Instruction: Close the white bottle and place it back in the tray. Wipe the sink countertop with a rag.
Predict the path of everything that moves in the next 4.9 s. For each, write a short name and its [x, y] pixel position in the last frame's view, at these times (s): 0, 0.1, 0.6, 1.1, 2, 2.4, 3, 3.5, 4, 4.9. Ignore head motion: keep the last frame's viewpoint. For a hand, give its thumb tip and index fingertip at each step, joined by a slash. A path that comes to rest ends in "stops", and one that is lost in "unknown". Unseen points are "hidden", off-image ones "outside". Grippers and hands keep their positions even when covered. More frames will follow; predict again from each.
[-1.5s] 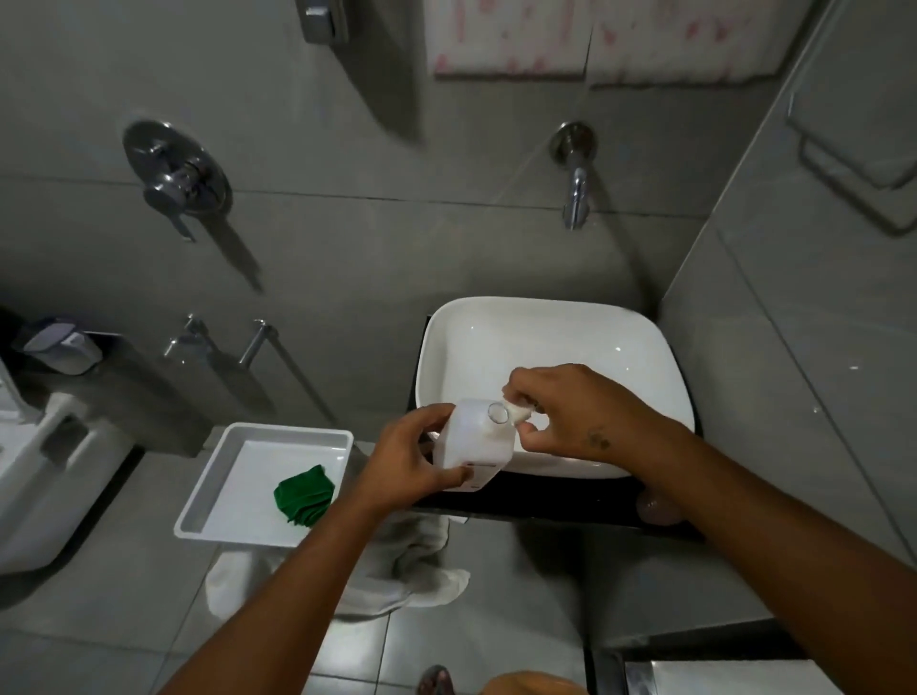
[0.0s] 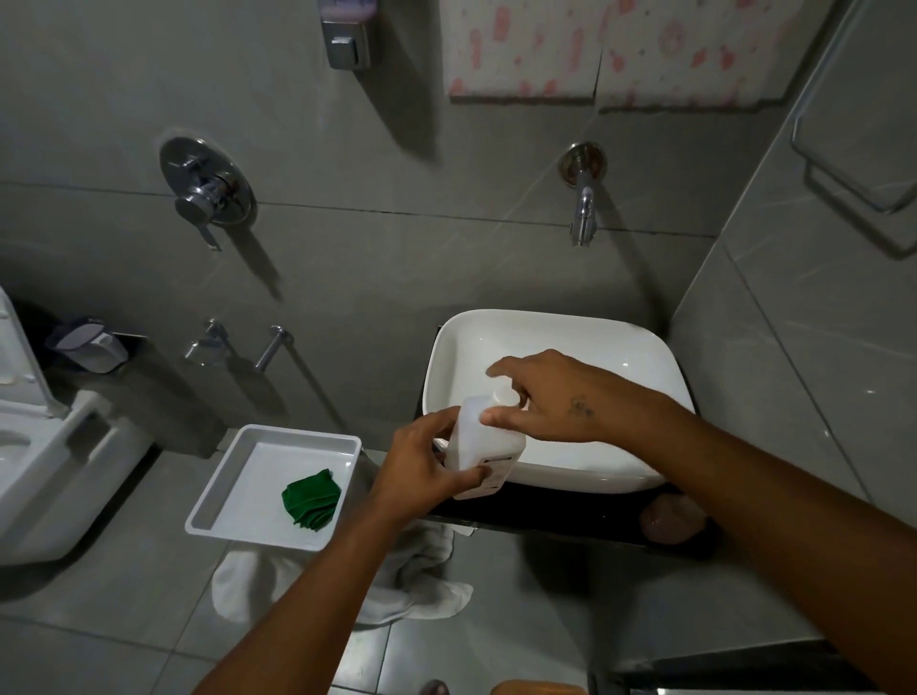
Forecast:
white plastic bottle: [484, 446] [481, 443] [483, 440] [484, 444] [494, 439] [482, 452] [260, 474] [219, 486] [223, 480] [223, 480]
white bottle cap: [506, 396] [501, 398] [500, 394] [506, 403] [513, 400] [486, 412] [246, 452] [202, 471] stops
green rag: [311, 499] [311, 499] [311, 499] [311, 499] [311, 499] [311, 499] [311, 499] [311, 499] [296, 499] [324, 476]
left hand: [490, 469]/[471, 410] [487, 465]/[469, 407] [487, 463]/[468, 406] [482, 471]/[468, 412] [496, 464]/[480, 403] [476, 476]/[462, 416] [252, 494]/[245, 461] [210, 510]/[208, 481] [249, 532]/[245, 521] [279, 499]/[268, 476]
right hand: [483, 405]/[491, 378] [496, 413]/[490, 390] [490, 419]/[537, 400] [486, 408]/[533, 401] [508, 419]/[506, 401] [517, 425]/[500, 426] [279, 466]/[280, 458] [235, 481]/[238, 474] [290, 489]/[293, 480] [330, 500]/[311, 465]

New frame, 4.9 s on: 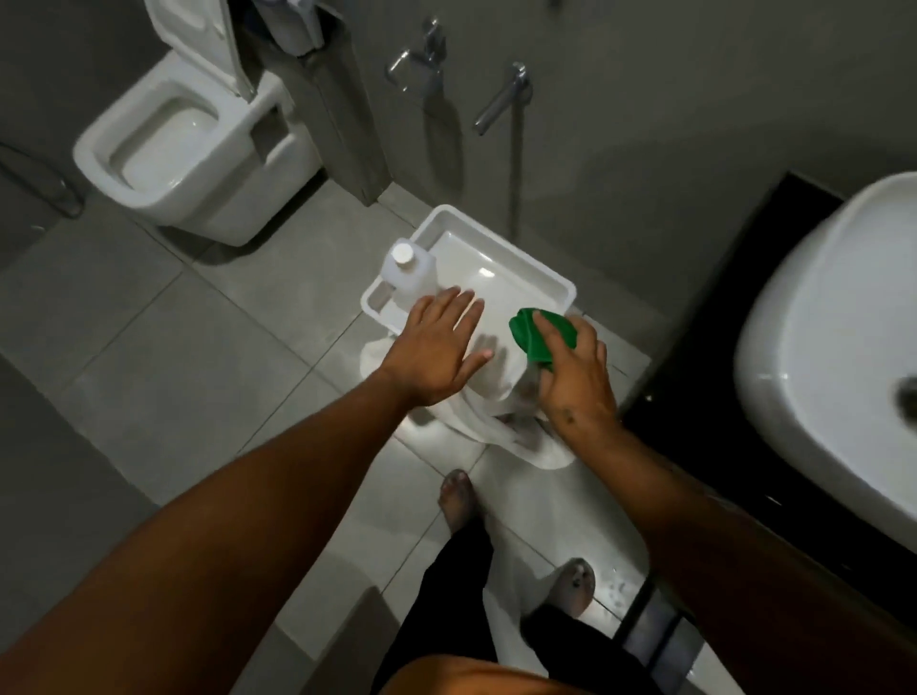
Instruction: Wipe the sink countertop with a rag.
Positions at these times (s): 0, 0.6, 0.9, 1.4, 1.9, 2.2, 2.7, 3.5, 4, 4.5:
green rag: [542, 334] [870, 592] [893, 593] [867, 586] [857, 554] [752, 505] [663, 418] [782, 517] [834, 551] [592, 390]
left hand: [489, 345]/[475, 301] outside outside outside outside [914, 491]/outside [833, 441]/[885, 374] [867, 455]/[902, 371] [891, 467]/[906, 381] [548, 379]/[531, 308]
right hand: [542, 371]/[537, 317] [861, 627]/[899, 585] [884, 619]/outside [850, 603]/[877, 580] [834, 557]/[853, 547] [735, 521]/[764, 493] [647, 440]/[667, 410] [777, 542]/[802, 518] [816, 547]/[849, 537] [595, 423]/[591, 377]

